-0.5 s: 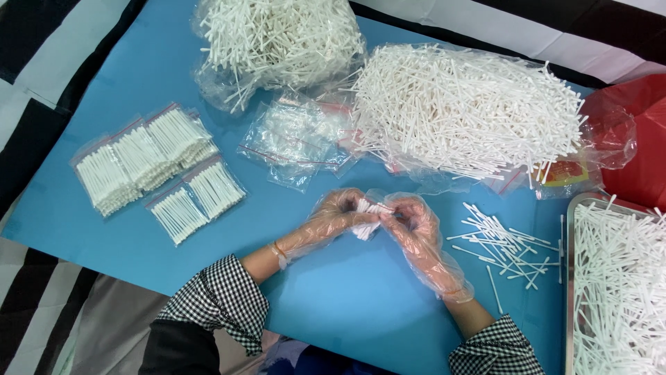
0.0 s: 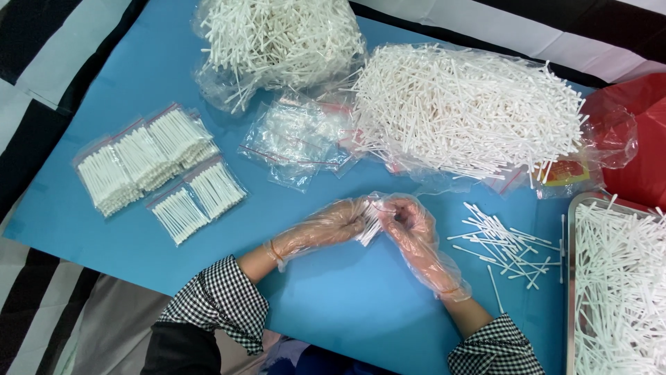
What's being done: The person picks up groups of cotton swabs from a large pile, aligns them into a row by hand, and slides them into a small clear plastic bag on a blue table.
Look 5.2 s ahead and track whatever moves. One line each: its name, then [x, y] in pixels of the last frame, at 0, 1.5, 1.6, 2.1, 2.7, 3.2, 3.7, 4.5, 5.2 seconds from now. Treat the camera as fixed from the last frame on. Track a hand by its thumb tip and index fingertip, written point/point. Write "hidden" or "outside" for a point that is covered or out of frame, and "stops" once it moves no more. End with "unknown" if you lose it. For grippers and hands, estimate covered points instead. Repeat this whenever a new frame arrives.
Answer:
small clear zip bag of cotton swabs: [370, 221] [375, 222] [373, 223] [374, 224] [376, 220] [375, 215] [372, 219] [377, 225] [380, 247]
left hand: [363, 222]/[368, 219] [378, 224]/[368, 228] [378, 226]/[370, 228] [386, 234]/[382, 228] [384, 239]/[376, 233] [387, 233]/[375, 228] [390, 230]/[374, 230] [380, 207]/[381, 210] [382, 219]/[376, 225]

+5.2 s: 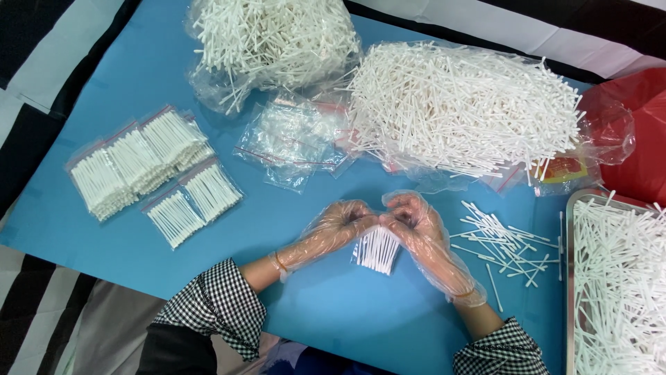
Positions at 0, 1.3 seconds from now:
small clear zip bag of cotton swabs: [377, 246] [359, 227]
left hand: [378, 218]/[372, 224] [361, 226]/[346, 229]
right hand: [378, 218]/[388, 205] [360, 230]/[363, 226]

